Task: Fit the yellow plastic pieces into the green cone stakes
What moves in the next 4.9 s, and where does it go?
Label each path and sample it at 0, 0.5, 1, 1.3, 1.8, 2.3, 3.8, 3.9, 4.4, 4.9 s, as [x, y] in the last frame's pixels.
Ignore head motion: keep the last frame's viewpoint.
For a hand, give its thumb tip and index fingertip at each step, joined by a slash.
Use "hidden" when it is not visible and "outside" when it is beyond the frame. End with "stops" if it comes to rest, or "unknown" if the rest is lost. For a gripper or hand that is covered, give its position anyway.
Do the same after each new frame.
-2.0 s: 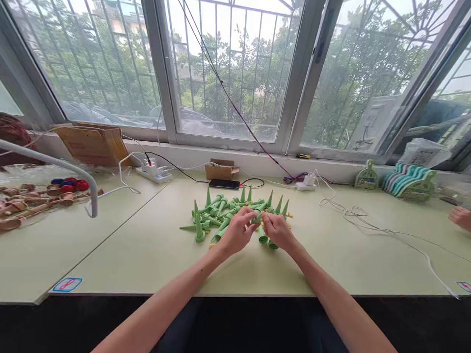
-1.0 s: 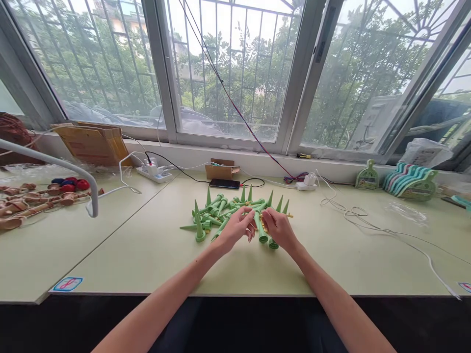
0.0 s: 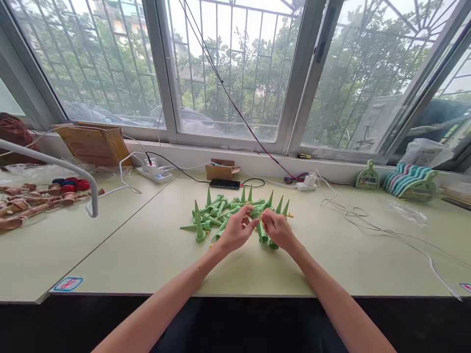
green plastic cone stake: [258, 226] [257, 222] [257, 214] [258, 213] [257, 216] [257, 216] [259, 215] [259, 214] [258, 219] [260, 226]
left hand: [260, 220]/[256, 213] [261, 224]/[262, 217] [263, 222]/[258, 208] [252, 206]/[252, 220] [256, 209]/[257, 229] [258, 211]/[256, 221] [260, 221]/[262, 215] [259, 219]/[260, 213] [258, 209]/[257, 230] [262, 216]/[252, 223]

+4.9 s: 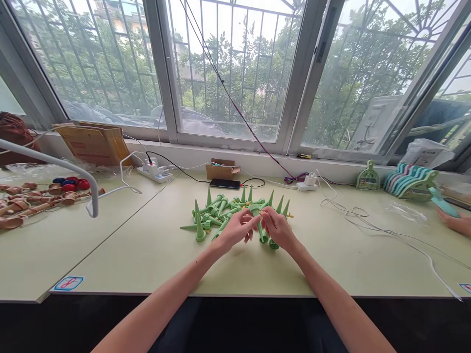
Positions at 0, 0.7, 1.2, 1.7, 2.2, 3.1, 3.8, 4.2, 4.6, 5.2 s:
green plastic cone stake: [260, 226] [258, 220] [259, 221] [258, 216] [256, 221] [258, 218] [254, 217] [257, 215] [258, 221] [260, 226]
left hand: [262, 216]/[252, 223] [263, 226]/[257, 220] [257, 226]/[261, 219] [255, 217]/[253, 216] [259, 211]/[258, 226] [263, 224]/[256, 227] [261, 221]/[258, 223] [256, 210]/[252, 213] [259, 213]/[255, 219] [259, 217]/[254, 214]
right hand: [263, 213]/[262, 221] [264, 212]/[269, 228] [263, 212]/[266, 233] [265, 211]/[267, 226] [261, 213]/[266, 226] [262, 213]/[268, 233] [261, 214]/[264, 230] [265, 210]/[266, 224] stops

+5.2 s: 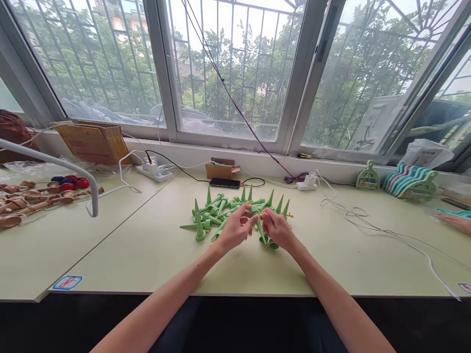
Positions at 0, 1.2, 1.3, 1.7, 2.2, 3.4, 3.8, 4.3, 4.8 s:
green plastic cone stake: [260, 226] [258, 220] [258, 220] [257, 217] [258, 215] [258, 216] [260, 221] [257, 217] [258, 224]
left hand: [259, 216]/[254, 213] [259, 224]/[260, 225] [259, 224]/[260, 226] [261, 223]/[260, 220] [253, 206]/[253, 224] [262, 222]/[258, 225] [262, 227]/[262, 228] [258, 222]/[262, 217] [259, 212]/[256, 212]
right hand: [263, 213]/[266, 225] [263, 212]/[268, 235] [263, 212]/[267, 236] [262, 211]/[265, 232] [265, 210]/[265, 225] [262, 213]/[267, 227] [262, 214]/[267, 234] [262, 210]/[266, 230] [262, 211]/[265, 225]

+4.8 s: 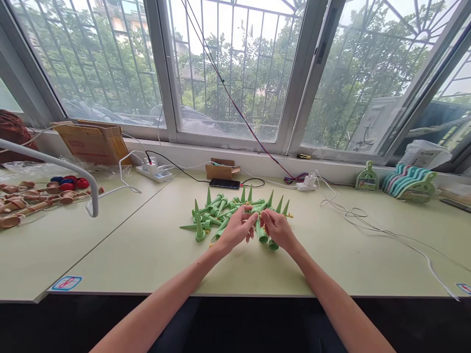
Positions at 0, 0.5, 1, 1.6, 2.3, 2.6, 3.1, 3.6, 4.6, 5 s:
green plastic cone stake: [258, 225] [256, 223] [255, 221] [257, 218] [255, 212] [255, 212] [259, 216] stops
left hand: [258, 213]/[255, 212] [261, 223]/[256, 212] [260, 225]/[259, 215] [256, 223]/[260, 221] [263, 219]/[256, 207] [250, 205]/[251, 222] [257, 210]/[259, 225] [259, 212]/[257, 223] [261, 225]/[264, 216] [259, 224]/[265, 217]

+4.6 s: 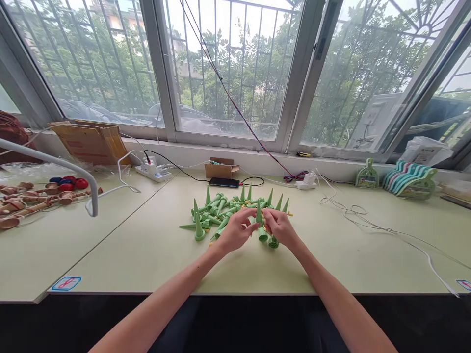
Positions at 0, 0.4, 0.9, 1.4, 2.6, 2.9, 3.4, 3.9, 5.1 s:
green plastic cone stake: [259, 216] [259, 216] [259, 214] [261, 227] [257, 220] stops
left hand: [261, 224]/[263, 215] [259, 222]/[265, 215] [254, 208]/[252, 209] [260, 215]/[256, 211] [258, 223]/[258, 219] [257, 223]/[258, 223] [261, 219]/[259, 213] [250, 205]/[250, 227] [258, 212]/[252, 223]
right hand: [263, 210]/[268, 226] [264, 209]/[269, 229] [266, 208]/[269, 222] [262, 212]/[265, 224] [263, 211]/[267, 234] [263, 211]/[266, 235] [262, 210]/[266, 229] [262, 211]/[264, 225] [261, 213]/[260, 219]

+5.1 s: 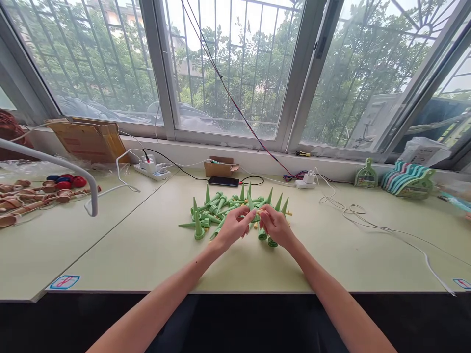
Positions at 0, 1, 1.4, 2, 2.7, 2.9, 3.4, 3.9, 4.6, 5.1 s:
green plastic cone stake: [255, 217] [253, 207] [256, 214] [257, 210] [257, 219] [257, 220] [259, 225] [259, 226] [254, 212] [257, 209]
left hand: [258, 211]/[251, 222] [258, 215]/[256, 216] [259, 221]/[258, 220] [257, 215]/[253, 209] [257, 209]/[254, 227] [258, 209]/[255, 226] [260, 216]/[252, 227] [261, 218]/[252, 224] [259, 219]/[251, 217] [258, 220]/[257, 215]
right hand: [261, 212]/[260, 218] [261, 212]/[262, 221] [261, 210]/[266, 230] [265, 206]/[266, 224] stops

